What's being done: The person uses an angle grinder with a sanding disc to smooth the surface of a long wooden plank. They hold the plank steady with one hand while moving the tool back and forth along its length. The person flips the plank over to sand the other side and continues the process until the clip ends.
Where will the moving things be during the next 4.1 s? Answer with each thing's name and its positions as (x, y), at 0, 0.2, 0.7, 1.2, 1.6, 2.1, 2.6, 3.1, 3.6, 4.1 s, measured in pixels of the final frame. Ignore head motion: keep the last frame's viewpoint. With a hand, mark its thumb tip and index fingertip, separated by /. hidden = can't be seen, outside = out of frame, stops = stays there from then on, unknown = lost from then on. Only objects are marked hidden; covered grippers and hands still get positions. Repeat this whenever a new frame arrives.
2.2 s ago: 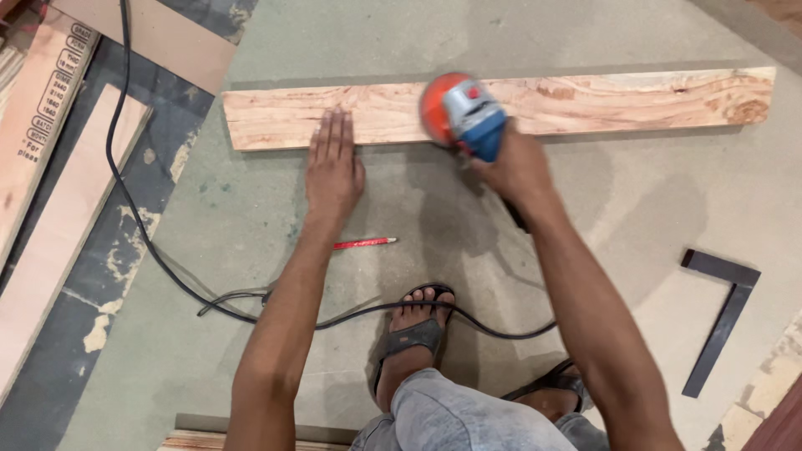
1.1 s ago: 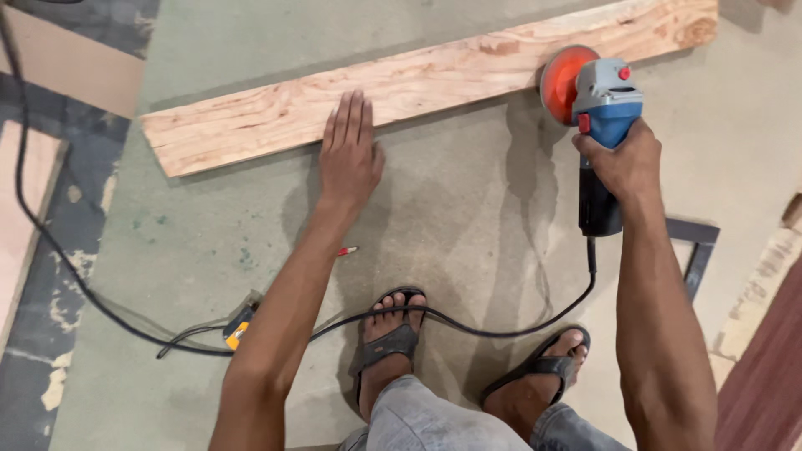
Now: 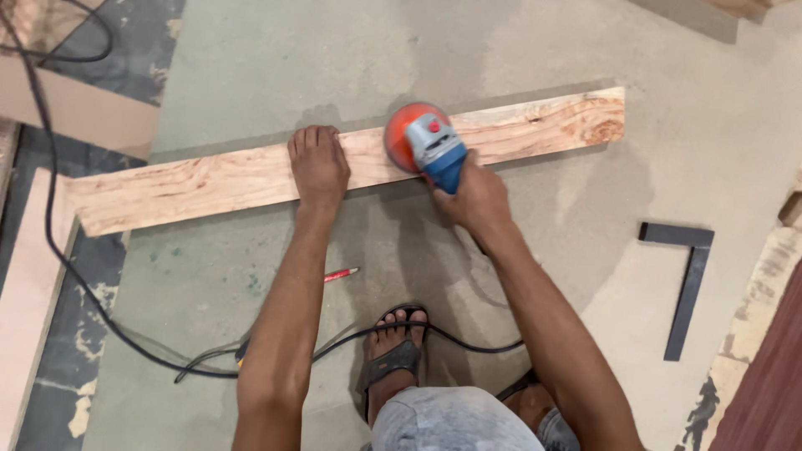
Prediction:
blue angle grinder with orange disc: (444, 165) (513, 161) (626, 151) (468, 171) (592, 170) (557, 153) (629, 173) (569, 190) (615, 166) (558, 153)
left hand: (336, 136)/(335, 132) (381, 130)/(376, 125) (379, 139)/(376, 131) (363, 130)/(362, 125) (361, 133)/(360, 127) (444, 132)/(444, 123) (446, 128)/(442, 119) (442, 126)/(443, 116) (437, 128)/(438, 118) (436, 130)/(440, 118)
right hand: (435, 190)/(470, 161) (497, 183)/(533, 158) (601, 161)/(633, 148) (461, 199)/(495, 165) (570, 192)/(612, 173) (544, 176)/(577, 153) (607, 183)/(641, 175) (557, 212)/(595, 194) (595, 178)/(627, 165) (545, 176)/(586, 152)

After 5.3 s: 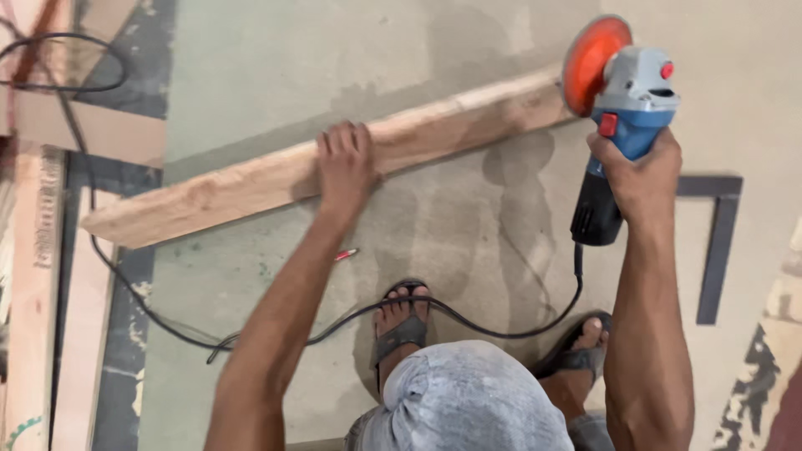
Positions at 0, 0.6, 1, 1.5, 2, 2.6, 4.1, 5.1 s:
long wooden plank: (363, 150) (391, 155) (569, 66) (581, 38) (566, 39) (570, 40) (550, 55) (434, 87)
blue angle grinder with orange disc: (624, 130) (602, 141) (605, 129) (459, 131) (364, 150) (536, 117) (605, 115) (373, 147)
left hand: (378, 177)/(359, 127) (313, 191)/(310, 172) (389, 151)/(379, 123) (340, 158)/(326, 132) (333, 158)/(323, 132) (327, 157)/(313, 132) (312, 164)/(299, 143) (292, 166)/(264, 151)
right hand: (597, 136)/(619, 124) (575, 152)/(602, 130) (572, 143)/(613, 122) (449, 161)/(480, 122) (365, 181)/(390, 144) (513, 146)/(552, 109) (575, 137)/(616, 115) (381, 180)/(397, 133)

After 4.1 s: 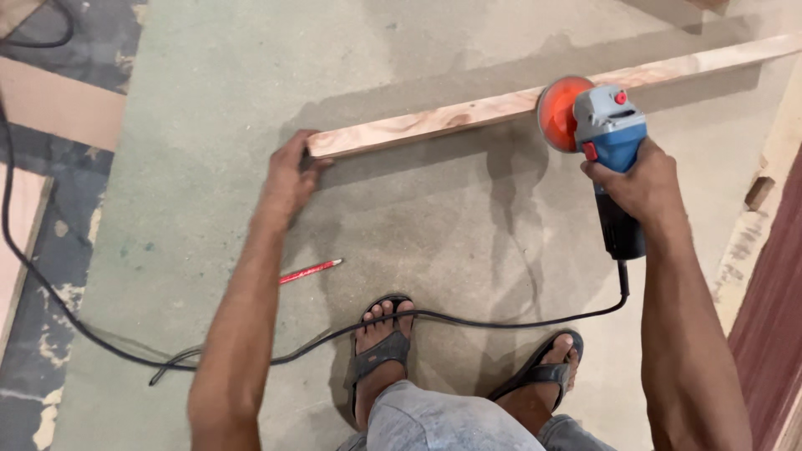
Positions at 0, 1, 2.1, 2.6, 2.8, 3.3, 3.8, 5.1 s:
long wooden plank: (576, 90) (463, 102) (470, 109) (431, 129) (409, 147) (397, 156) (404, 150) (354, 161)
blue angle grinder with orange disc: (613, 150) (404, 150) (404, 160) (580, 152) (547, 168) (472, 188) (586, 179) (507, 186)
left hand: (329, 159)/(319, 136) (307, 159)/(279, 140) (315, 159)/(288, 138) (277, 180)/(245, 160) (294, 182)/(275, 158) (380, 176)/(361, 154) stops
right hand: (587, 166)/(619, 152) (409, 184)/(428, 139) (411, 188)/(435, 151) (558, 172)/(597, 154) (532, 190)/(561, 161) (469, 217)/(498, 185) (563, 199)/(597, 174) (497, 210)/(530, 185)

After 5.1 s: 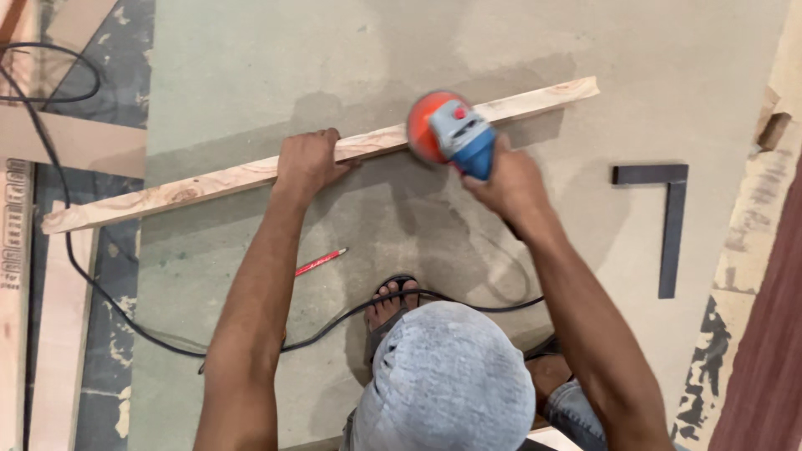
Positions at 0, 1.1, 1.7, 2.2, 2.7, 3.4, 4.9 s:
long wooden plank: (328, 153) (337, 147) (341, 151) (342, 151) (344, 152) (343, 145) (547, 56)
blue angle grinder with orange disc: (472, 153) (550, 148) (626, 141) (530, 153) (648, 121) (639, 129) (488, 109)
left hand: (358, 164)/(332, 145) (375, 157)/(357, 134) (414, 147)/(398, 131) (414, 148)/(396, 131) (411, 150)/(395, 132) (407, 148)/(392, 130) (359, 161)/(321, 121)
right hand: (465, 178)/(497, 148) (530, 167)/(565, 143) (601, 157)/(635, 134) (520, 176)/(558, 147) (622, 131)/(661, 123) (617, 144)/(646, 128) (474, 129)/(507, 107)

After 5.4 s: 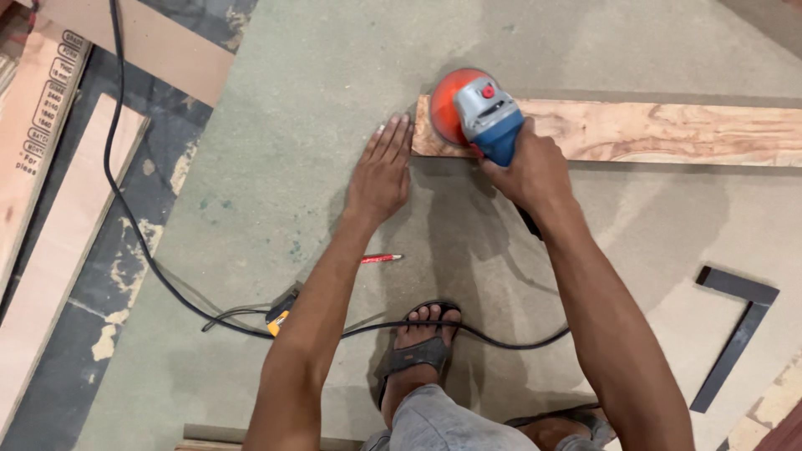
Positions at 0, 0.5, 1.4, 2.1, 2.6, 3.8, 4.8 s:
blue angle grinder with orange disc: (496, 137) (533, 150) (512, 148) (664, 163) (638, 160) (501, 154) (680, 193)
left hand: (404, 165)/(408, 125) (406, 166)/(409, 124) (407, 170)/(410, 128) (402, 168)/(406, 128) (403, 171)/(406, 128) (404, 160)/(412, 115) (465, 158)/(453, 98)
right hand: (486, 165)/(522, 135) (516, 175)/(557, 147) (500, 174)/(532, 147) (637, 178)/(673, 163) (614, 178)/(654, 159) (487, 180)/(532, 151) (654, 203)/(693, 189)

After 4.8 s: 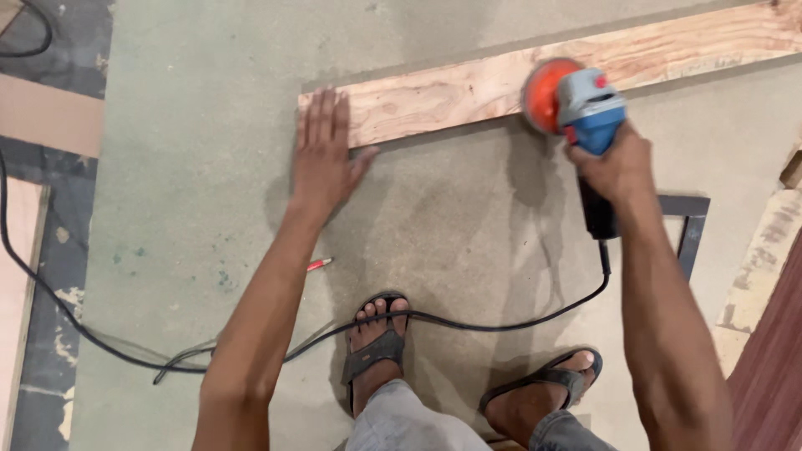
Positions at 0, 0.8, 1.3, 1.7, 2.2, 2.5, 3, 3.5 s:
long wooden plank: (576, 68) (590, 60) (479, 107) (434, 130) (423, 123) (426, 126) (434, 122) (435, 124)
blue angle grinder with orange disc: (593, 132) (595, 150) (542, 138) (389, 150) (548, 139) (624, 126) (432, 142) (465, 169)
left hand: (371, 152)/(336, 96) (439, 137)/(418, 55) (348, 154)/(321, 102) (279, 142)/(273, 127) (335, 129)/(327, 117) (333, 131)/(329, 117) (286, 177)/(262, 140) (323, 178)/(302, 140)
right hand: (570, 148)/(606, 124) (572, 168)/(616, 142) (522, 158)/(556, 131) (390, 179)/(419, 142) (526, 163)/(567, 135) (594, 140)/(628, 128) (425, 174)/(458, 139) (454, 198)/(482, 171)

